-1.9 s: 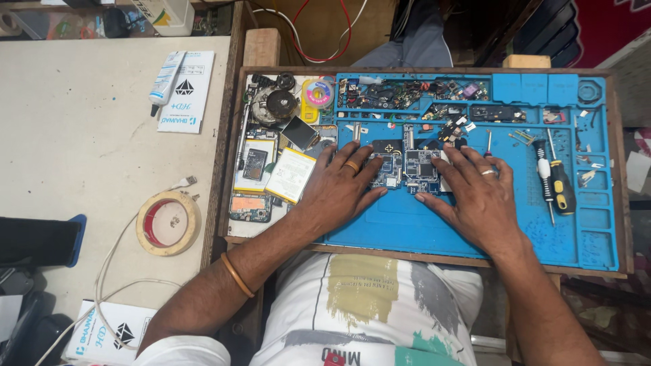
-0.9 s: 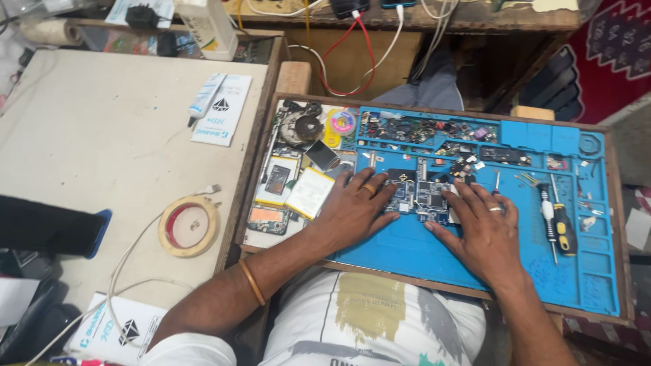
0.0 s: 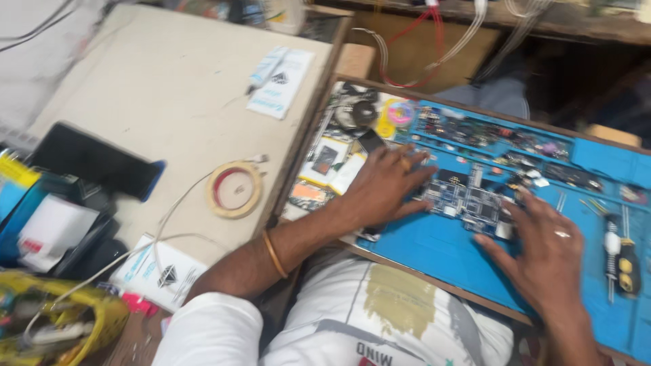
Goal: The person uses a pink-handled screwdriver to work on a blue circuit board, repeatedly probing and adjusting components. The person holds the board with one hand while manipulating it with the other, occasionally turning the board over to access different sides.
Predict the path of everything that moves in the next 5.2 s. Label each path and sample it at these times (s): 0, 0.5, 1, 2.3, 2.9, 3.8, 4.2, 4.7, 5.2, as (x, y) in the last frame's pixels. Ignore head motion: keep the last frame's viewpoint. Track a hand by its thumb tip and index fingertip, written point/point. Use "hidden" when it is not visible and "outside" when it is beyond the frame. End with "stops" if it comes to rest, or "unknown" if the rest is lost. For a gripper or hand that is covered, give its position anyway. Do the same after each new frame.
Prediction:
black smartphone: (97, 161) (145, 128) (244, 62) outside outside hidden hidden hidden hidden
right hand: (479, 243)/(507, 206) (551, 261)/(573, 231) (481, 223)/(493, 169) outside outside outside (498, 218)/(508, 187) (471, 228)/(487, 192) (471, 232)/(487, 191)

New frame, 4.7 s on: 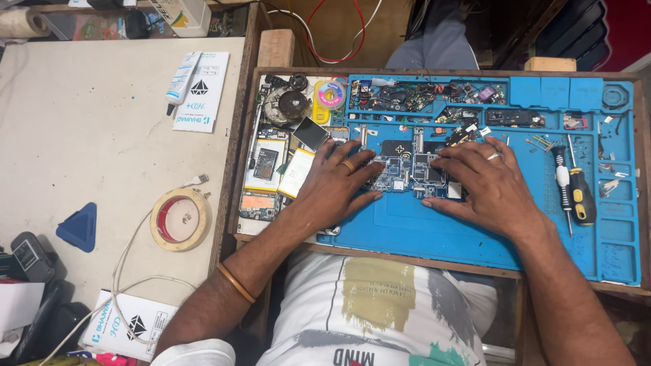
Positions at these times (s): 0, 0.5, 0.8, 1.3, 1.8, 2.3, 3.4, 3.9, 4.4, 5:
right hand: (429, 205)/(437, 163) (430, 208)/(437, 163) (430, 213)/(434, 167) (433, 211)/(440, 167) (430, 212)/(436, 169) (433, 213)/(439, 169) (431, 214)/(436, 171) (428, 217)/(434, 172) (526, 146)/(530, 138) (479, 155)/(472, 127)

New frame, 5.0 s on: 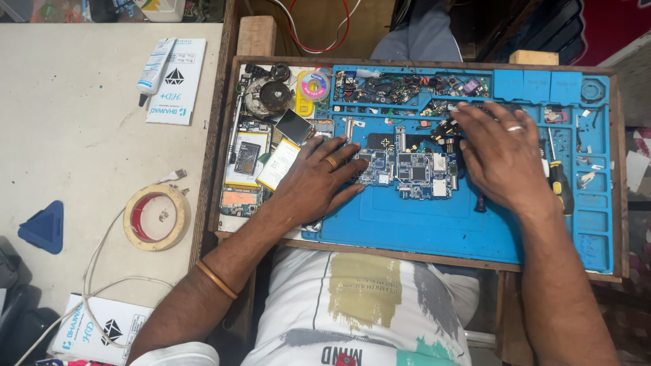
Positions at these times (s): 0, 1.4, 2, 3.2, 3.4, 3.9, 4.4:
pink-handled screwdriver: (481, 200) (481, 200) (481, 200) (477, 196) (470, 197) (434, 178) (376, 203)
blue circuit board: (373, 167) (373, 167) (374, 167) (374, 168) (372, 169) (368, 166) (371, 182)
small black sub-board with connectors: (447, 129) (460, 137) (464, 131) (480, 133) stops
left hand: (362, 189)/(363, 163) (361, 190)/(363, 163) (361, 189)/(364, 164) (361, 191)/(356, 146) (361, 194)/(356, 150) (363, 197)/(347, 153) (362, 207)/(347, 168)
right hand: (463, 145)/(457, 116) (463, 151)/(475, 142) (470, 150)/(470, 138) (507, 211)/(497, 189) (493, 205)/(491, 186) (453, 184)/(454, 170) (405, 182)/(409, 161)

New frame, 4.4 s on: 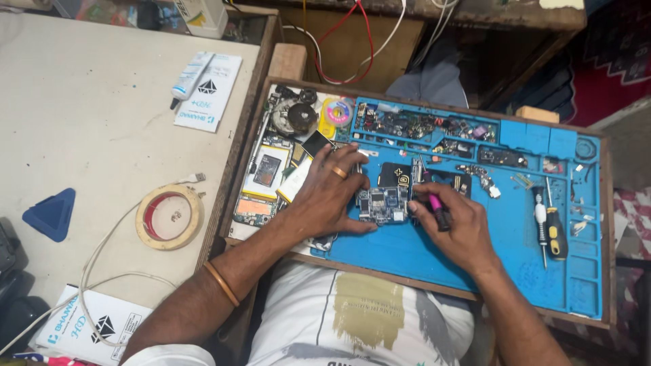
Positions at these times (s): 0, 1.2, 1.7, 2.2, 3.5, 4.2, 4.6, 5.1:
pink-handled screwdriver: (435, 204) (415, 199) (431, 202) (430, 211) (464, 209) (459, 223) (460, 225) (449, 234)
blue circuit board: (384, 204) (385, 199) (385, 194) (392, 189) (385, 173) (380, 177) (377, 177) (380, 172)
left hand: (372, 227)/(362, 188) (381, 223)/(382, 178) (394, 203)/(384, 148) (398, 199)/(393, 168) (397, 189)/(382, 146) (391, 186)/(379, 168) (388, 184)/(378, 166) (392, 179)/(382, 163)
right hand: (415, 207)/(420, 189) (396, 223)/(408, 186) (404, 231)/(422, 185) (419, 215)/(416, 202) (441, 212)/(435, 208) (434, 217)/(438, 199) (435, 216)/(441, 200) (428, 226)/(430, 210)

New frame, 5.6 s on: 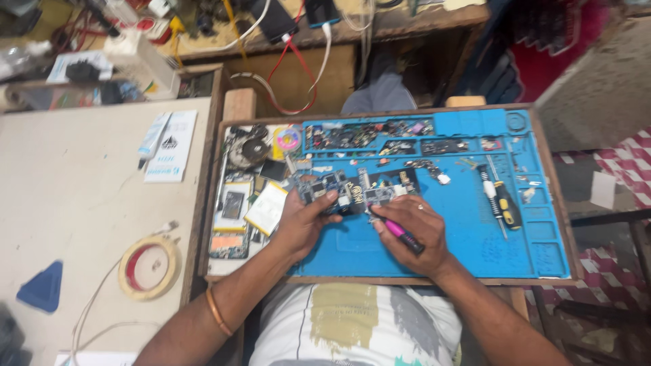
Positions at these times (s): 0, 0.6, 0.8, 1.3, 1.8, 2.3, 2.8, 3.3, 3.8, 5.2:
pink-handled screwdriver: (394, 229) (397, 229) (396, 228) (396, 224) (386, 230) (386, 233) (392, 227) (402, 220) (419, 198) (419, 221)
blue circuit board: (322, 190) (324, 194) (321, 192) (322, 191) (320, 191) (322, 192) (326, 191) (330, 188) (343, 195) (338, 192)
left hand: (333, 194)/(325, 179) (333, 197)/(327, 184) (331, 196)/(326, 181) (331, 196)/(327, 178) (324, 191)/(321, 177) (324, 191)/(326, 178) (334, 198)/(334, 184) (335, 199)/(335, 187) (343, 207)/(346, 188) (338, 202)/(343, 193)
right hand: (377, 225)/(375, 209) (379, 223)/(377, 211) (378, 222)/(377, 210) (379, 221)/(377, 207) (371, 225)/(367, 212) (371, 224)/(368, 214) (376, 216)/(375, 207) (384, 212)/(384, 202) (406, 203)/(402, 192) (397, 209)/(390, 205)

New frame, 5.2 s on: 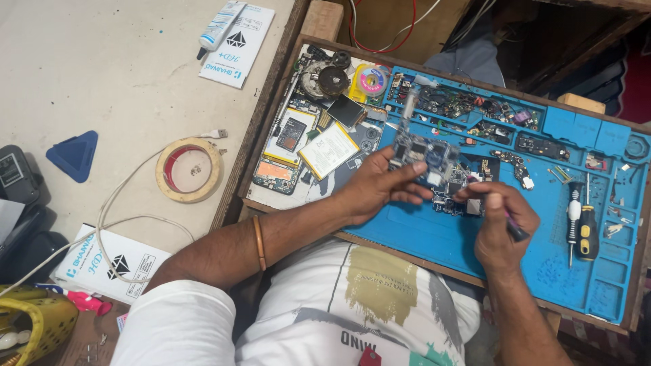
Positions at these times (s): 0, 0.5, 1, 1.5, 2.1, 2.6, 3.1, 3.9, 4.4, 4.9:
pink-handled screwdriver: (506, 219) (489, 222) (483, 226) (483, 227) (482, 220) (478, 219) (479, 219) (480, 219) (485, 220) (463, 223)
blue circuit board: (421, 158) (415, 150) (413, 148) (413, 149) (422, 151) (428, 158) (431, 160) (434, 165) (436, 168) (441, 169)
left hand: (420, 169)/(424, 160) (414, 159)/(415, 153) (414, 160)/(414, 152) (415, 160)/(414, 153) (413, 162)/(424, 156) (420, 174)/(433, 162) (421, 174)/(434, 164) (415, 164)/(429, 171) (419, 170)/(434, 173) (424, 180)/(439, 176)
right hand: (487, 199)/(474, 190) (475, 208)/(474, 188) (469, 207)/(468, 190) (469, 207)/(467, 191) (467, 202)/(468, 186) (462, 198)/(467, 182) (460, 201)/(464, 186) (460, 203)/(463, 185) (464, 202)/(467, 185) (445, 203)/(451, 189)

